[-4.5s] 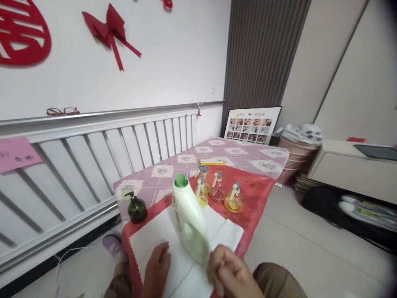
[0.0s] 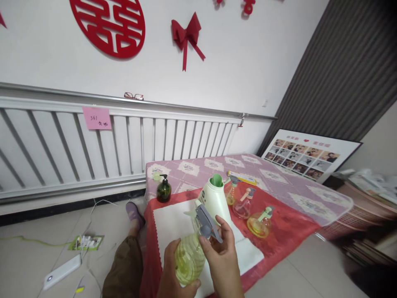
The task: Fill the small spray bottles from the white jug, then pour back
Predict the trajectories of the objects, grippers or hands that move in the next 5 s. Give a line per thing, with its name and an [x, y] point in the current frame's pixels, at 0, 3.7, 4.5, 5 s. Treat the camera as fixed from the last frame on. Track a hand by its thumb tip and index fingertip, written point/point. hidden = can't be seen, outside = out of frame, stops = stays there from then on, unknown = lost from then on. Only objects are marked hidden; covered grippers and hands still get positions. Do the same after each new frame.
ribbed yellow spray bottle: [189, 259] [198, 174] [200, 174] [200, 172]
gray and green spray head: [207, 222] [247, 238] stops
left hand: [189, 282]/[178, 242] [191, 182]/[196, 161] [191, 178]/[200, 159] [192, 176]/[200, 157]
right hand: [203, 232]/[216, 217] [240, 230]/[245, 229] stops

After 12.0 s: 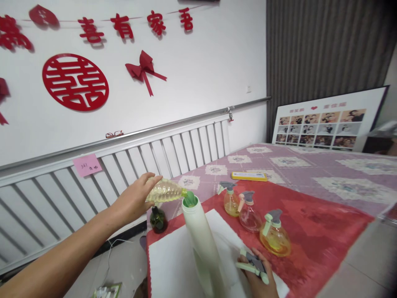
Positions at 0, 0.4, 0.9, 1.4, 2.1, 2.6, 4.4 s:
ribbed yellow spray bottle: [164, 192] [164, 192] [165, 190] [165, 188] [168, 186] [176, 183] [175, 280]
gray and green spray head: [254, 264] [254, 264] [254, 264] [253, 264] [254, 264] [253, 263] [237, 282]
left hand: [151, 199]/[162, 176] [150, 199]/[162, 176] [151, 197]/[164, 174] [151, 196]/[165, 173] [151, 190]/[170, 172] [158, 186]/[182, 174] outside/[165, 267]
right hand: [241, 254]/[251, 248] [242, 255]/[251, 249] [241, 254]/[250, 248] [241, 255]/[250, 249] [241, 253]/[250, 249] [241, 253]/[250, 249] [209, 256]/[227, 230]

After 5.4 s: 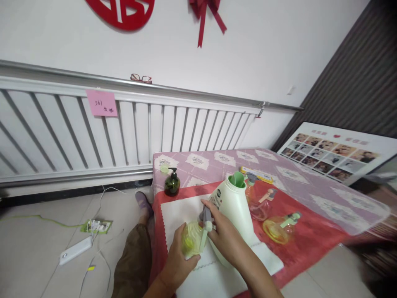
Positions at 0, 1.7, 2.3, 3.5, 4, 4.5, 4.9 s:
ribbed yellow spray bottle: [192, 239] [193, 237] [192, 238] [187, 226] [190, 187] stops
gray and green spray head: [206, 223] [200, 213] [210, 214] [199, 202] [199, 171] [195, 168] [195, 169]
right hand: [207, 224]/[201, 200] [200, 224]/[197, 222] [198, 224]/[200, 220] [185, 228]/[194, 210] [185, 187]/[196, 178] [184, 183]/[194, 177] [189, 195]/[198, 185]

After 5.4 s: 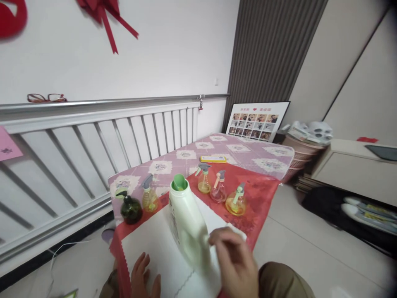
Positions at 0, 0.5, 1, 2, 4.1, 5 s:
round yellow spray bottle: [236, 204] [237, 204] [236, 203] [196, 293] [160, 262] [156, 266]
left hand: [153, 271]/[148, 258] [155, 272]/[151, 259] [159, 272]/[153, 257] [158, 279]/[155, 257] [164, 280]/[146, 253] [164, 277]/[145, 252]
right hand: [216, 239]/[214, 237] [242, 196]/[247, 191] [237, 196]/[239, 193] [185, 275]/[184, 254] unknown

